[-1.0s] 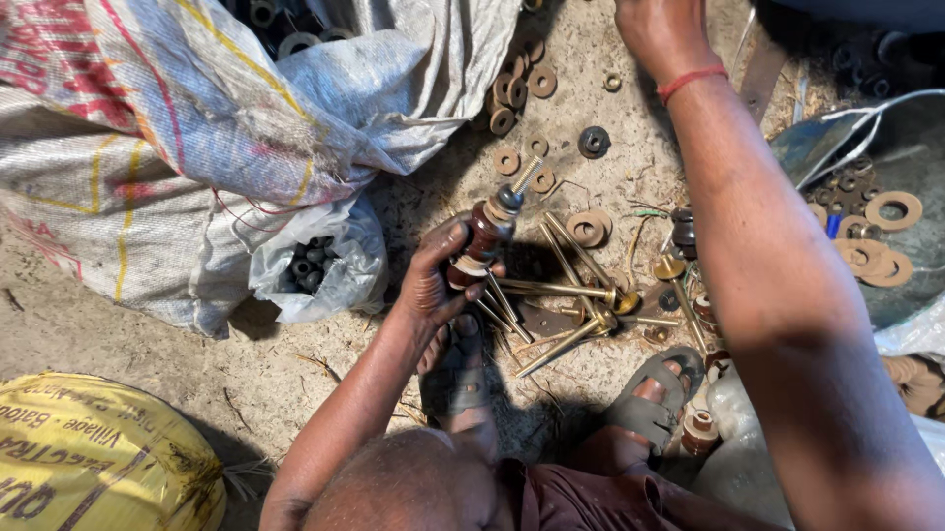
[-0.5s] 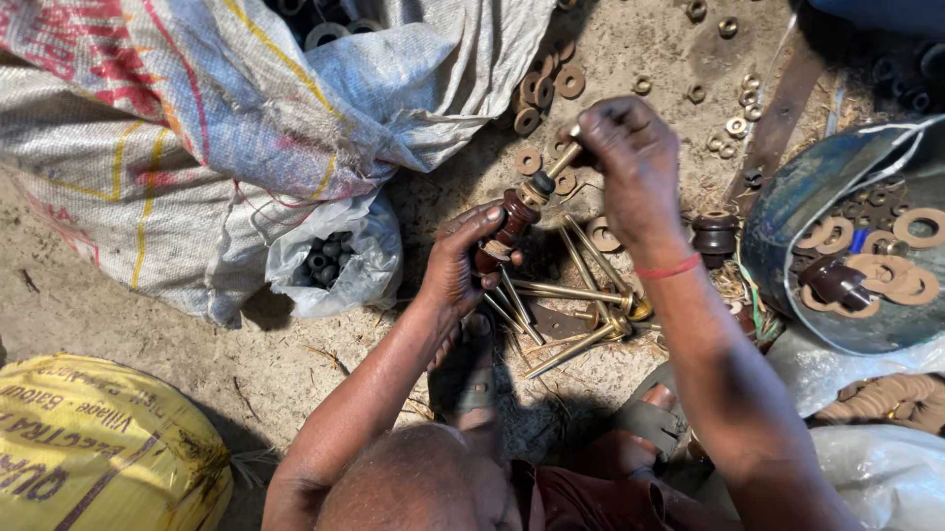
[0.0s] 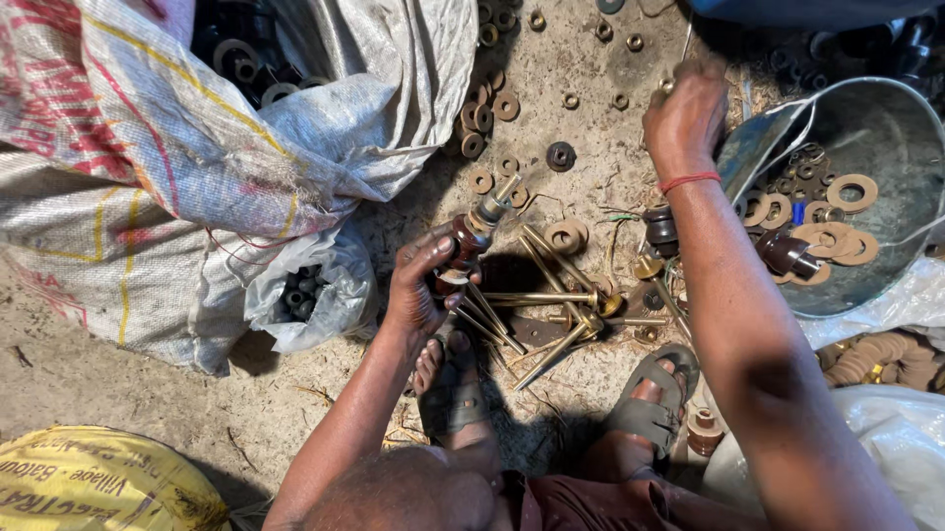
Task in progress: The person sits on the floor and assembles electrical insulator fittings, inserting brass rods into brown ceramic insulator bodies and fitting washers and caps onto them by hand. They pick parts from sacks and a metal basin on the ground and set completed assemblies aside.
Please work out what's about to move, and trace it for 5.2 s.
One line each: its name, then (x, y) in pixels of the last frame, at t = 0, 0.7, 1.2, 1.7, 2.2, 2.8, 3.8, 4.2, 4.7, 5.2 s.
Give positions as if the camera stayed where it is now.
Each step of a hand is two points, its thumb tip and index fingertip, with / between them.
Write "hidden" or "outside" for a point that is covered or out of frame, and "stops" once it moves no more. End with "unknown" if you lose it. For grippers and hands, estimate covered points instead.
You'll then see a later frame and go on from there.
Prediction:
brown ceramic insulator assembly with brass rod: (468, 240) (485, 244) (495, 248) (499, 247) (502, 246) (498, 251) (484, 261) (481, 262) (501, 253) (506, 252)
small brass nut: (666, 86) (559, 198) (576, 216) (577, 215) (579, 211) (584, 221) (563, 235) (561, 233) (572, 227) (573, 225)
small metal collar washer: (495, 204) (525, 215) (540, 229) (546, 229) (550, 226) (547, 236) (540, 245) (521, 243) (544, 239) (553, 234)
left hand: (444, 240)/(467, 224) (467, 250)/(479, 232) (479, 257)/(476, 236) (489, 263)/(480, 236) (489, 261)/(480, 232) (488, 268)/(478, 237) (476, 271)/(468, 240) (461, 266)/(461, 243) (478, 262)/(484, 243) (486, 259)/(490, 241)
right hand: (652, 92)/(660, 76) (564, 218)/(557, 190) (575, 208)/(577, 217) (576, 211)/(577, 214) (574, 205)/(590, 233) (579, 200)/(587, 219) (558, 203)/(572, 240) (554, 220)/(561, 237) (592, 212)/(581, 201) (603, 198)/(590, 201)

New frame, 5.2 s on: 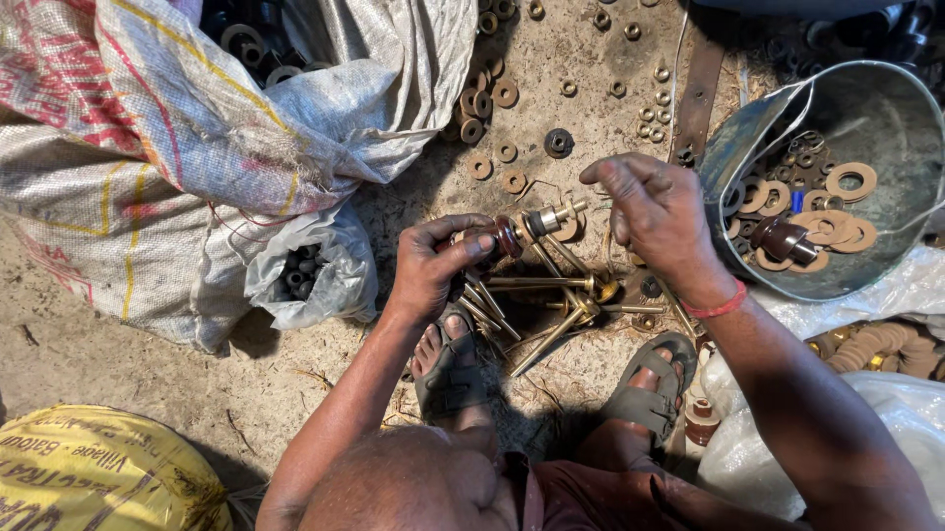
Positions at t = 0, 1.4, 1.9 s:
brass rod with round head: (675, 307) (675, 307) (579, 224)
left hand: (482, 242)/(487, 226) (447, 210)/(442, 196) (499, 233)/(500, 219)
right hand: (598, 182)/(586, 186) (703, 251)/(707, 222) (578, 236)/(581, 218)

